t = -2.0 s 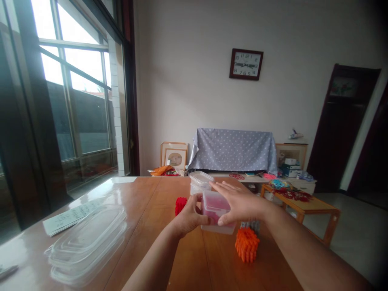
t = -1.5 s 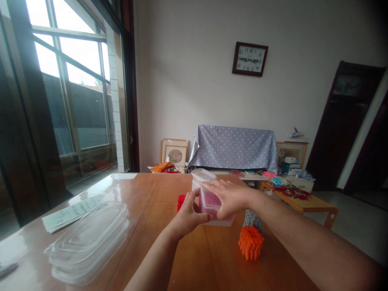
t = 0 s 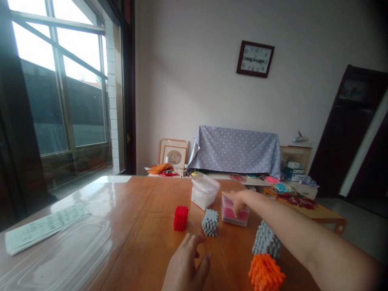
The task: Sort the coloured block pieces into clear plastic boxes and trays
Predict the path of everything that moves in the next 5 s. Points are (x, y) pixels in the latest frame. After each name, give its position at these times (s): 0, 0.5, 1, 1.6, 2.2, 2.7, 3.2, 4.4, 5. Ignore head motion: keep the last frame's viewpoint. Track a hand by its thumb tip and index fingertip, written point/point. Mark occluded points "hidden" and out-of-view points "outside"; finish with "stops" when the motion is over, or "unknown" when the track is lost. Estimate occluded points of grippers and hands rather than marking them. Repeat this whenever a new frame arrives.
clear box with pink pieces: hidden (235, 211) (232, 215) (228, 221) stops
small clear plastic tray: (206, 183) (206, 183) (206, 183) (206, 183) (206, 183) (206, 183) (204, 184) (196, 185) (197, 185)
left hand: (208, 255)/(206, 242) (208, 256)/(208, 245) (206, 256)/(207, 247) (203, 264)/(205, 255) (183, 241)/(185, 237) (177, 230)/(177, 226) (172, 224)/(171, 225) stops

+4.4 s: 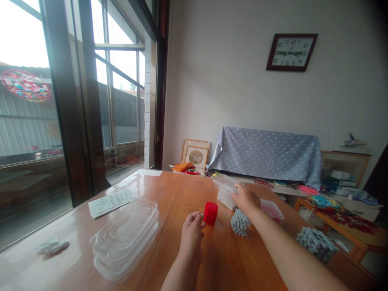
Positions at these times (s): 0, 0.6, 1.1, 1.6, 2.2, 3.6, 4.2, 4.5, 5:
small clear plastic tray: (225, 183) (226, 183) (199, 185) (170, 209) (174, 209) stops
translucent white hinged box: (227, 198) (227, 198) (227, 198) (227, 198) (228, 196) (230, 187) (230, 199) (252, 277) (237, 265)
left hand: (204, 214)/(202, 215) (206, 214)/(203, 216) (195, 211)/(195, 207) (194, 216)/(189, 205) (194, 209)/(188, 204) (199, 208)/(196, 207) (182, 203)/(181, 202) (188, 207)/(188, 208) (213, 229)/(213, 236)
right hand: (234, 192)/(236, 188) (236, 190)/(236, 189) (211, 194)/(211, 190) (181, 226)/(181, 217) (233, 195)/(233, 193) (247, 172)/(245, 176) (266, 165)/(260, 163) (248, 199)/(240, 200) (236, 201)/(231, 199)

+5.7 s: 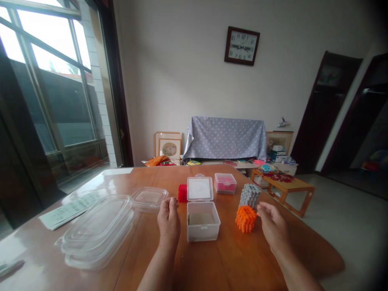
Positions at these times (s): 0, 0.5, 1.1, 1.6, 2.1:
orange block stack: (246, 219) (247, 218) (247, 218) (246, 218) (231, 211)
right hand: (258, 206)/(259, 204) (249, 218)/(259, 209) (242, 226)/(260, 213) (244, 229)/(252, 218) (232, 222)/(238, 213)

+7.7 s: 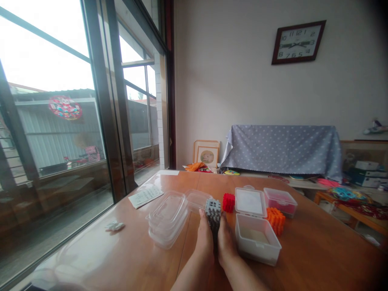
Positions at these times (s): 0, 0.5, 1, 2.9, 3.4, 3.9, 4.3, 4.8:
left hand: (203, 211)/(215, 212) (195, 210)/(202, 205) (196, 209)/(202, 203) unknown

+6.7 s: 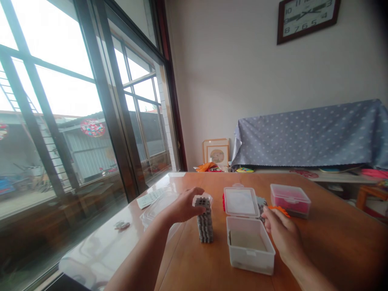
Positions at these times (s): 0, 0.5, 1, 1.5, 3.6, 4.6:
grey lattice block piece: (201, 201) (202, 201) (202, 197) (253, 225) (259, 239) (258, 244)
left hand: (202, 210)/(204, 193) (202, 209)/(204, 195) (205, 203)/(206, 190) (258, 240)/(257, 225) (267, 261)/(260, 262) (202, 212)/(202, 199)
right hand: (266, 209)/(263, 218) (266, 208)/(263, 218) (268, 207)/(265, 216) (274, 204)/(268, 216) (262, 208)/(260, 219) (268, 208)/(262, 213)

